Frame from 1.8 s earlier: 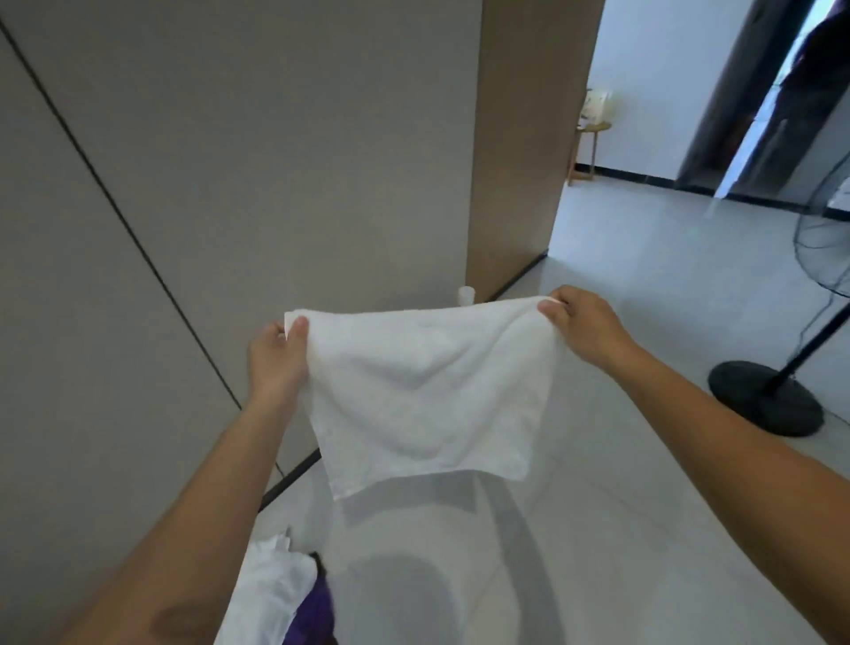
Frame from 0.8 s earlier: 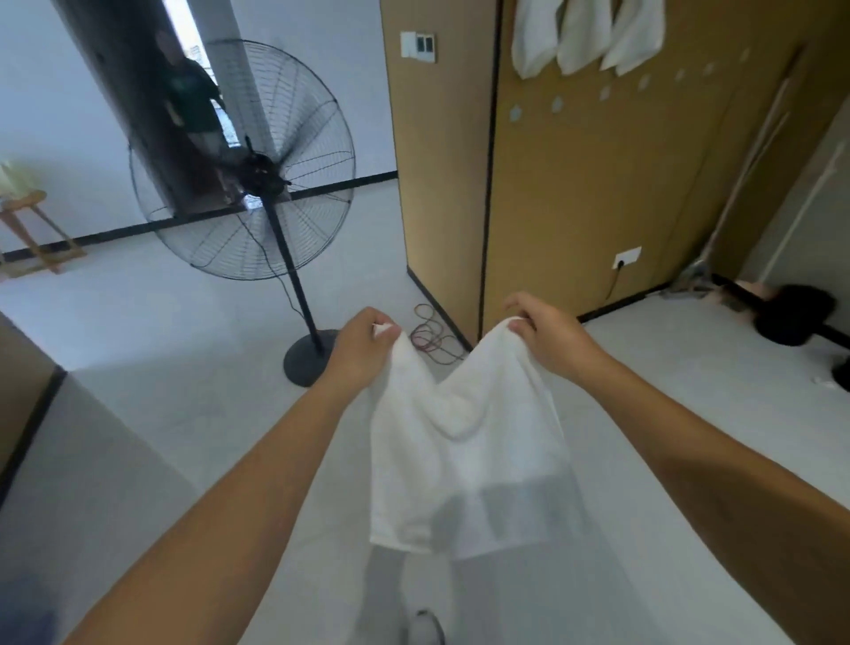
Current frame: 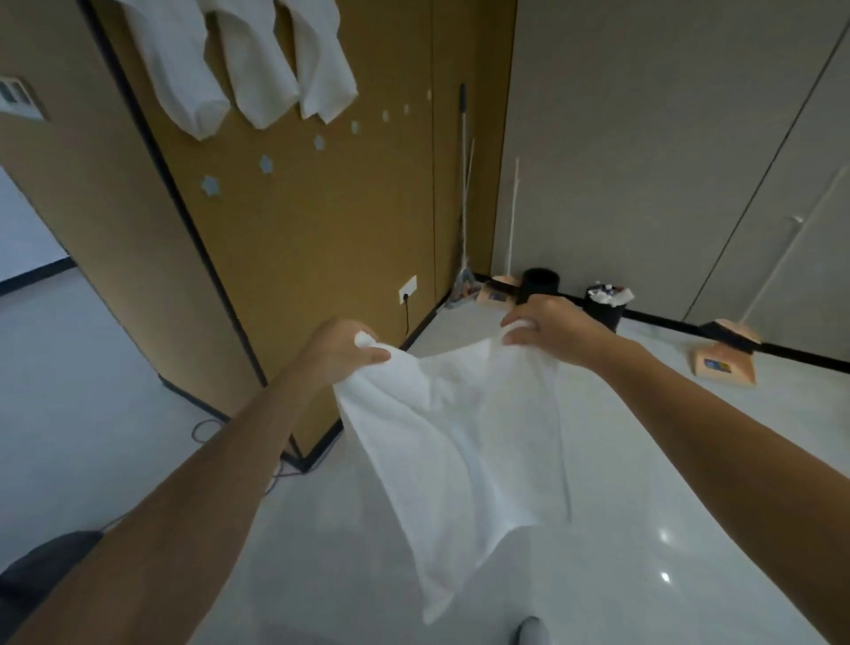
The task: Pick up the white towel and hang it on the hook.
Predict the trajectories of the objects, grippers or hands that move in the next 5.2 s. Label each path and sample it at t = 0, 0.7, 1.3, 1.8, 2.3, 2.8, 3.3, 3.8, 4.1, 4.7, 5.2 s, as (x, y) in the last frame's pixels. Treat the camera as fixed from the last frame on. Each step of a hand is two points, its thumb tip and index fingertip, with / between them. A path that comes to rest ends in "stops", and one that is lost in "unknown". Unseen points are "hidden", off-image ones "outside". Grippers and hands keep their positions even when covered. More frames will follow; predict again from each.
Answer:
white towel: (458, 446) (493, 257) (460, 191) (438, 163) (417, 125) (392, 94) (368, 48) (339, 20) (331, 13) (346, 20) (347, 24)
left hand: (390, 353)/(378, 344) (446, 206)/(437, 218) (417, 162)/(437, 158) (423, 137)/(421, 135) (400, 88)/(408, 90) (377, 33)/(382, 33) outside outside outside outside outside
right hand: (503, 336)/(500, 323) (532, 199)/(534, 202) (487, 145)/(479, 149) (454, 126)/(450, 127) (417, 88)/(421, 83) (387, 36)/(388, 32) outside outside outside outside outside

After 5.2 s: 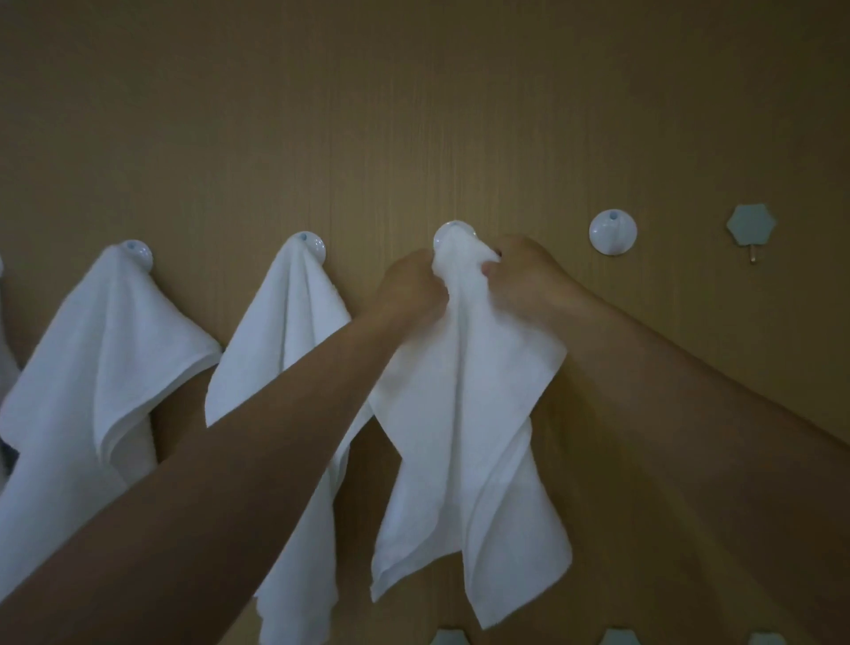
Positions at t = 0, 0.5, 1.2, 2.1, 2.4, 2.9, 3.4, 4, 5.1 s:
white towel: (467, 419) (480, 435) (468, 415) (468, 415) (468, 415) hidden hidden hidden hidden
left hand: (433, 274)/(439, 285) (465, 309)/(456, 305) (480, 426)/(445, 366) unknown
right hand: (488, 260)/(492, 271) (488, 294)/(477, 303) (493, 373)/(528, 321) outside unknown

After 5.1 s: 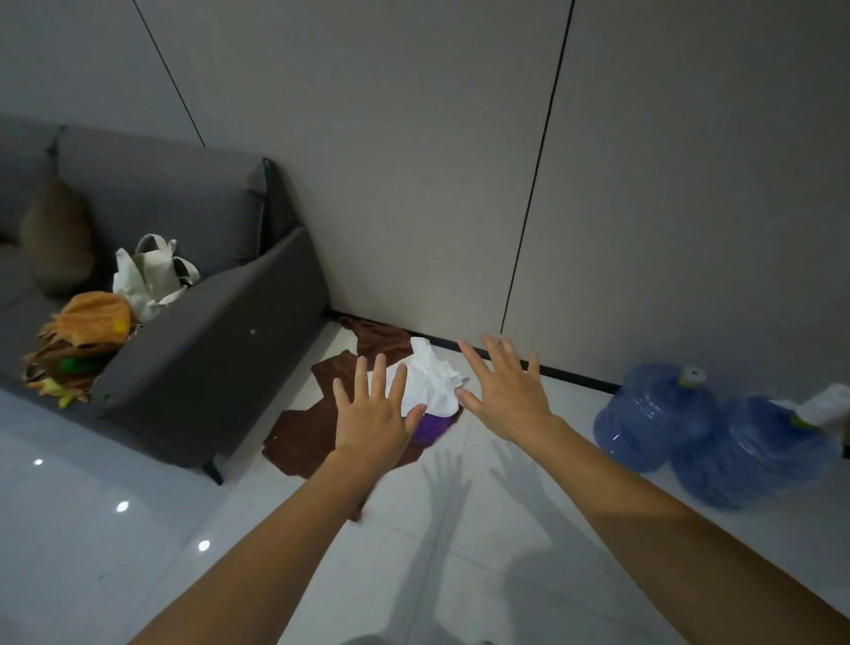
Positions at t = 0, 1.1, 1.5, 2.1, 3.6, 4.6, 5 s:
white towel: (422, 382) (422, 382) (422, 382) (404, 384) (397, 380) (405, 384) (402, 375)
left hand: (428, 403)/(403, 358) (421, 394)/(411, 380) (417, 416)/(413, 404) (408, 393)/(406, 396) (378, 360)/(382, 363) (405, 368)/(403, 375) (396, 367)/(389, 361)
right hand: (455, 384)/(464, 335) (430, 379)/(427, 364) (428, 408)/(421, 395) (418, 401)/(419, 395) (415, 369)/(409, 364) (410, 373)/(412, 375) (418, 365)/(416, 364)

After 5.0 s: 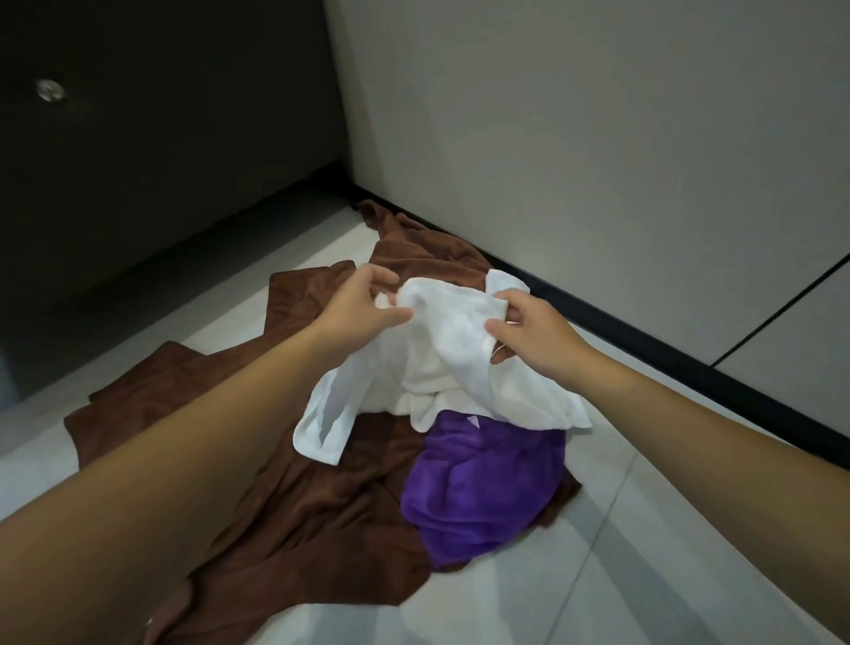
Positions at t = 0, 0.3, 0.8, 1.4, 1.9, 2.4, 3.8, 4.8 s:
white towel: (432, 339) (421, 363) (434, 345) (417, 373) (416, 374) (425, 372) (404, 305) (482, 337)
left hand: (414, 304)/(400, 281) (442, 295)/(434, 263) (404, 330)/(402, 330) (435, 289)/(429, 296) (430, 292)/(427, 286) (451, 299)/(446, 283) (256, 202)/(254, 188) (374, 243)/(376, 226)
right hand: (486, 319)/(480, 316) (444, 328)/(434, 289) (485, 288)/(487, 299) (441, 300)/(447, 299) (442, 316)/(438, 295) (450, 296)/(457, 291) (586, 228)/(591, 241) (547, 227)/(540, 221)

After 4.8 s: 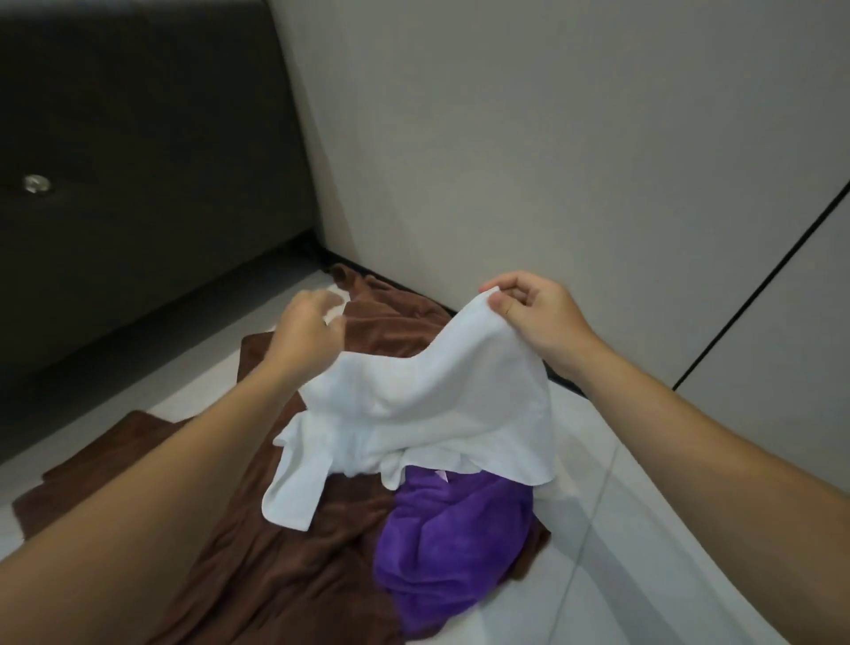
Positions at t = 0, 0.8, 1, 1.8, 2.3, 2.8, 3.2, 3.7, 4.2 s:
white towel: (445, 392) (405, 378) (396, 368) (372, 366) (374, 368) (374, 366) (367, 366) (380, 357) outside
left hand: (339, 312)/(342, 296) (335, 262)/(329, 279) (294, 267)/(293, 283) (229, 286)/(228, 300) (230, 290)/(233, 305) (232, 285)/(235, 300) (230, 275)/(235, 285) (241, 265)/(252, 280) outside
right hand: (490, 295)/(483, 291) (471, 370)/(477, 374) (471, 351)/(476, 351) (512, 338)/(514, 350) (523, 344)/(508, 342) (519, 362)/(504, 345) (506, 353)/(519, 360) (534, 327)/(533, 332) outside

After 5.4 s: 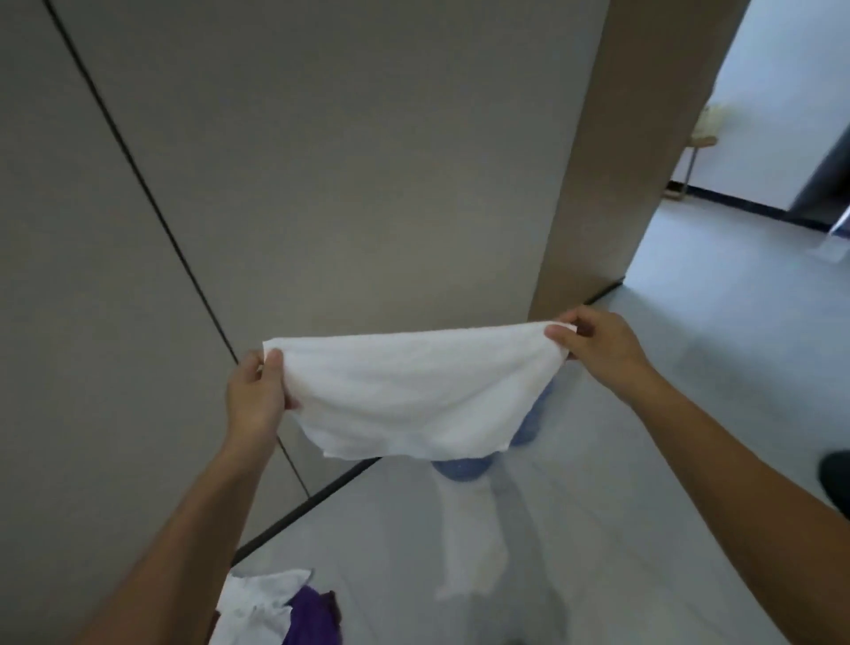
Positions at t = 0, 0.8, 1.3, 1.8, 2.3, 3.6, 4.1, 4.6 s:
white towel: (414, 388) outside hidden hidden hidden hidden hidden hidden
left hand: (273, 351)/(288, 359) outside unknown

